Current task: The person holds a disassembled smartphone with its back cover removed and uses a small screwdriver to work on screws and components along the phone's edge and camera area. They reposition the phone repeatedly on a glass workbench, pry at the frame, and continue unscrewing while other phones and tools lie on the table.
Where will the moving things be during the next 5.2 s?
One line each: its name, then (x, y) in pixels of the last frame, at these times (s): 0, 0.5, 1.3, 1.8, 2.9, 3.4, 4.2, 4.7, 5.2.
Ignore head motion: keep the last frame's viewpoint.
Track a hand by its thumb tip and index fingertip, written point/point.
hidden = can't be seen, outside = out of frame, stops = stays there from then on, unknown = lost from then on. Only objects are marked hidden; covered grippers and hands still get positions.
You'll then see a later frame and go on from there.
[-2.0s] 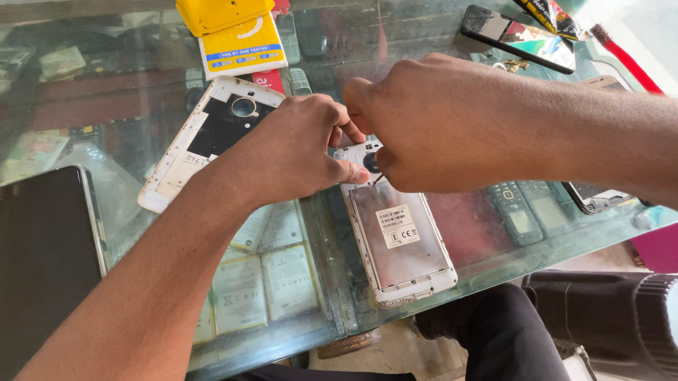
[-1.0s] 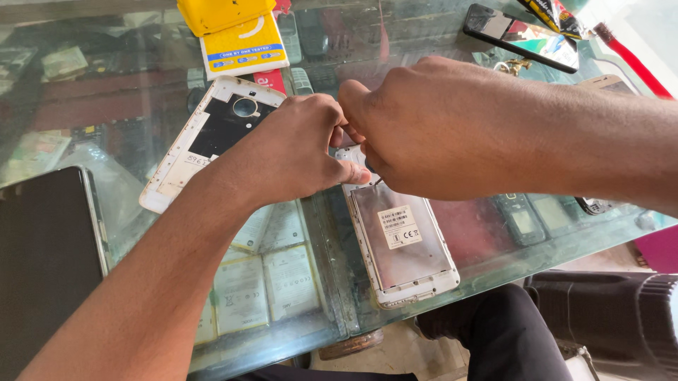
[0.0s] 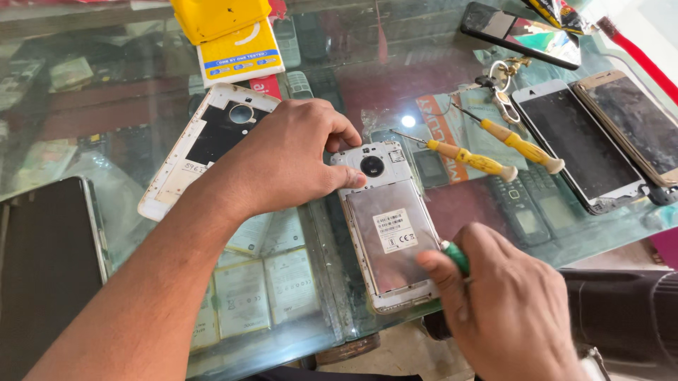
white smartphone without back cover: (393, 224) (396, 225) (404, 230) (426, 185) (434, 175) (406, 223) (386, 200) stops
small green screwdriver: (457, 257) (458, 234) (477, 225) (588, 227) (565, 261) (500, 314) (456, 301) (448, 300) (445, 297)
left hand: (361, 187)/(351, 150) (356, 192)/(358, 140) (336, 251)/(369, 153) (352, 191)/(361, 138) (359, 138)/(372, 114) (368, 161)/(382, 137) (283, 203)/(281, 199) (273, 203)/(268, 204) (176, 186)/(181, 184)
right hand: (429, 263)/(472, 256) (398, 300)/(455, 215) (413, 294)/(454, 205) (475, 221)/(547, 231) (478, 216)/(531, 271) (437, 295)/(505, 317) (421, 249)/(457, 272) (430, 246)/(453, 268) (430, 247)/(446, 261)

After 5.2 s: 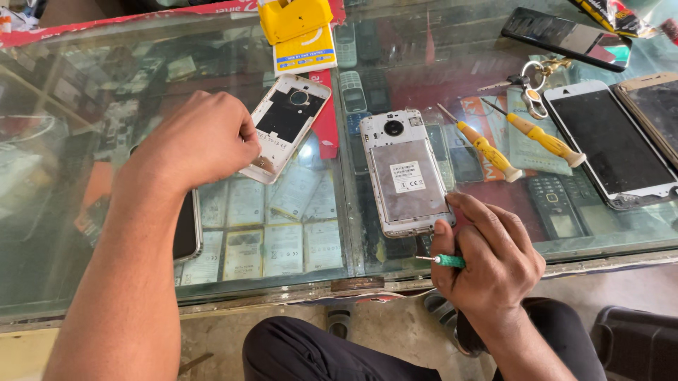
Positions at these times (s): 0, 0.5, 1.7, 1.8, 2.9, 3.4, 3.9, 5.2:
white smartphone without back cover: (406, 173) (405, 175) (413, 197) (414, 197) (407, 203) (406, 208) (406, 215) (409, 226)
small green screwdriver: (451, 261) (449, 265) (512, 186) (495, 182) (492, 186) (490, 187) (488, 188) (435, 148)
left hand: (244, 145)/(248, 145) (338, 106)/(340, 99) (406, 134)/(408, 126) (406, 134)/(407, 127) (404, 135)/(408, 129) (399, 134)/(410, 132) (381, 130)/(406, 136) (398, 154)/(411, 146)
right hand: (442, 215)/(458, 231) (445, 217)/(456, 230) (543, 176)/(510, 169) (520, 170)/(500, 165) (508, 185)/(503, 175) (505, 188)/(499, 177) (502, 190)/(497, 179) (449, 137)/(459, 139)

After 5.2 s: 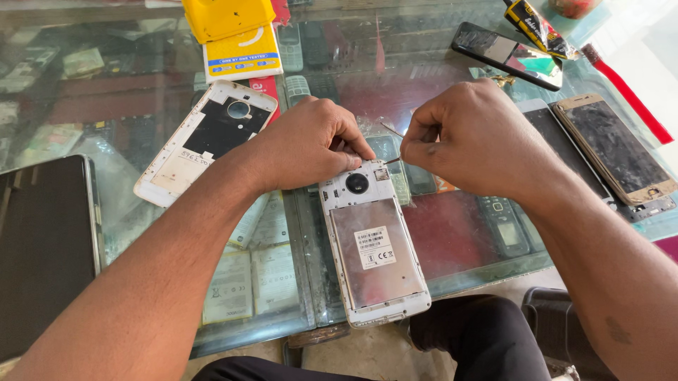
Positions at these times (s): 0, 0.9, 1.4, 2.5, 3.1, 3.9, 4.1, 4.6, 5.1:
left hand: (356, 167)/(370, 158) (365, 181)/(364, 162) (368, 182)/(366, 163) (359, 180)/(365, 164) (367, 184)/(367, 164) stops
right hand: (409, 150)/(418, 151) (412, 141)/(429, 141) (424, 165)/(430, 149) (429, 175)/(437, 169) (394, 157)/(432, 168) (433, 164)/(438, 153) (411, 162)/(459, 155) (419, 162)/(431, 151) (417, 152)/(420, 149)

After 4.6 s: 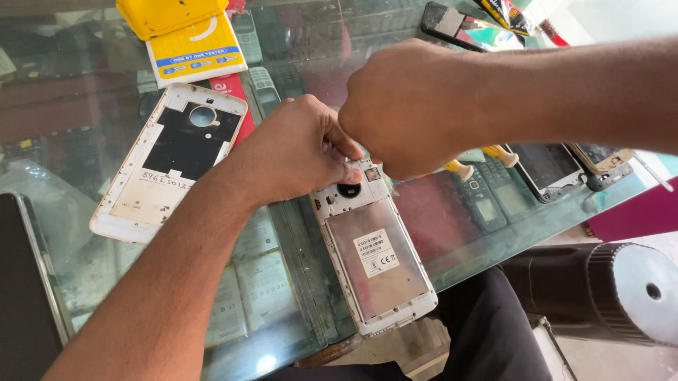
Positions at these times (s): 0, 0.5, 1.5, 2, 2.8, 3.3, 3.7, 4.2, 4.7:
white smartphone without back cover: (372, 248) (368, 245) (358, 253) stops
yellow screwdriver: (453, 166) (453, 166) (453, 166) (453, 166) (443, 188) (451, 191) (454, 188) (450, 187) (419, 142)
left hand: (358, 180)/(356, 158) (355, 179)/(353, 159) (350, 189)/(355, 163) (349, 186)/(351, 163) (369, 175)/(367, 160) (355, 163)/(358, 158) (352, 187)/(350, 160) stops
right hand: (405, 153)/(416, 141) (404, 144)/(407, 141) (465, 136)/(462, 120) (465, 138)/(464, 116) (418, 193)/(422, 169) (424, 199)/(428, 175) (437, 195)/(430, 173) (436, 194)/(428, 173) (426, 144)/(419, 140)

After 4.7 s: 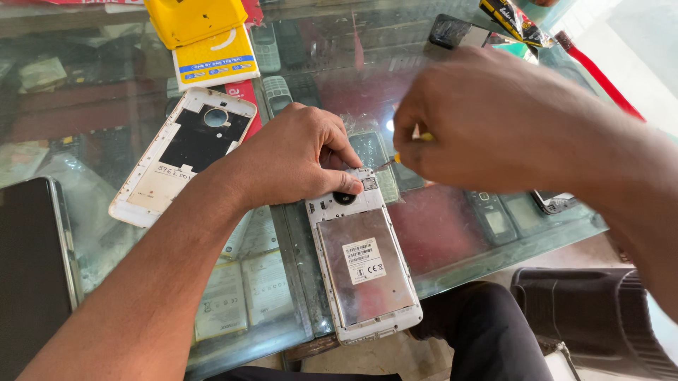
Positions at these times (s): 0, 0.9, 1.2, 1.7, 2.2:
white smartphone without back cover: (361, 254) (359, 380) stops
yellow screwdriver: (416, 143) (438, 216) (419, 192) (542, 242) (448, 193)
left hand: (358, 191)/(354, 169) (386, 246)/(345, 186) (376, 328)/(370, 215) (364, 313)/(371, 214) (367, 319)/(370, 214)
right hand: (430, 149)/(426, 145) (401, 210)/(421, 184) (389, 213)/(369, 183) (531, 264)/(522, 233) (470, 218)/(479, 191)

